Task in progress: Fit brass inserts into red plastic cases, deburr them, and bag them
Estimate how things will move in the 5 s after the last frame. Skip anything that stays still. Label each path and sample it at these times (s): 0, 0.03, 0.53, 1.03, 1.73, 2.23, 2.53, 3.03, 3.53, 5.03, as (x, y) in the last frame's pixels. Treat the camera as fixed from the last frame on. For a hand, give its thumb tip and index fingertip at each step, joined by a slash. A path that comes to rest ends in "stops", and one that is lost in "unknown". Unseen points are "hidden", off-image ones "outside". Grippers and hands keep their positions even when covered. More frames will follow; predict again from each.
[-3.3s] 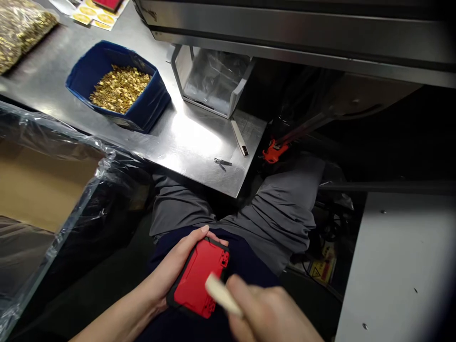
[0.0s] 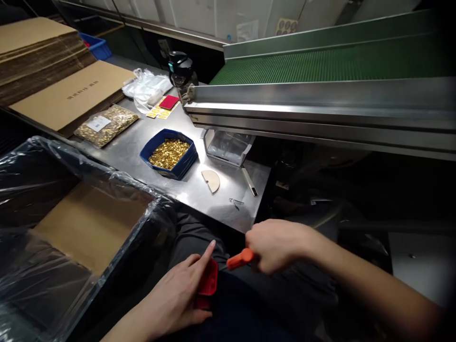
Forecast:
red and black plastic case: (207, 281) (206, 280) (191, 257) (214, 224) (220, 209) (220, 210) (220, 210) (220, 210) (220, 210) (213, 262)
orange air blow gun: (244, 257) (239, 263) (269, 197) (278, 187) (280, 192) stops
small clear plastic bag: hidden hidden hidden hidden (212, 143) (206, 144) (260, 200) (312, 242) (285, 233) (205, 246)
left hand: (206, 317)/(209, 244) (205, 313)/(207, 242) (184, 232)/(199, 232) (208, 201)/(213, 204) (207, 197)/(208, 194) unknown
right hand: (266, 264)/(271, 267) (267, 266)/(271, 268) (280, 194)/(271, 187) (288, 196)/(286, 183) (214, 149)/(215, 151) (215, 149)/(212, 153) (265, 184)/(261, 193) (325, 246)/(315, 249) (296, 233)/(311, 251) (228, 276)/(224, 268)

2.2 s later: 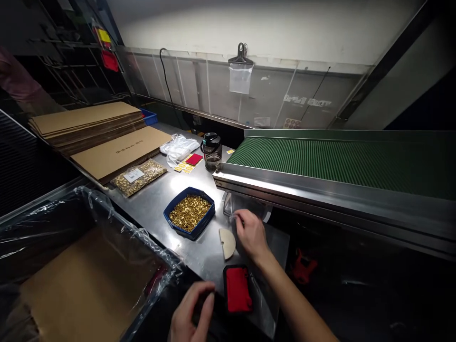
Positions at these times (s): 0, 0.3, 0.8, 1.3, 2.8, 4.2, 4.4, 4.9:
red and black plastic case: (238, 289) (238, 289) (238, 289) (238, 289) outside outside outside outside
small clear plastic bag: (229, 209) (299, 302) outside outside outside outside outside outside
right hand: (238, 216)/(234, 218) (299, 279)/(295, 289) outside outside outside outside outside outside

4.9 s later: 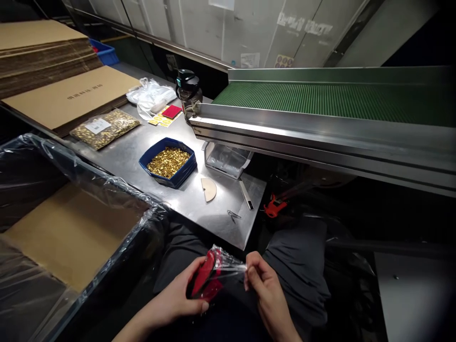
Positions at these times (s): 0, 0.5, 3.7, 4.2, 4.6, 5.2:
red and black plastic case: (204, 277) (214, 292) (129, 214) stops
small clear plastic bag: (219, 269) (224, 301) (130, 214) stops
small brass insert: hidden hidden (156, 157) (258, 228) (282, 245) (279, 252)
left hand: (207, 309)/(214, 258) outside/(228, 278) (100, 239)/(114, 230) (251, 236)/(264, 221) (273, 252)/(289, 252) (270, 256)/(289, 253)
right hand: (249, 263)/(246, 273) (233, 280)/(223, 258) (150, 151)/(157, 164) (260, 221)/(251, 237) (292, 242)/(275, 257) (290, 247)/(270, 260)

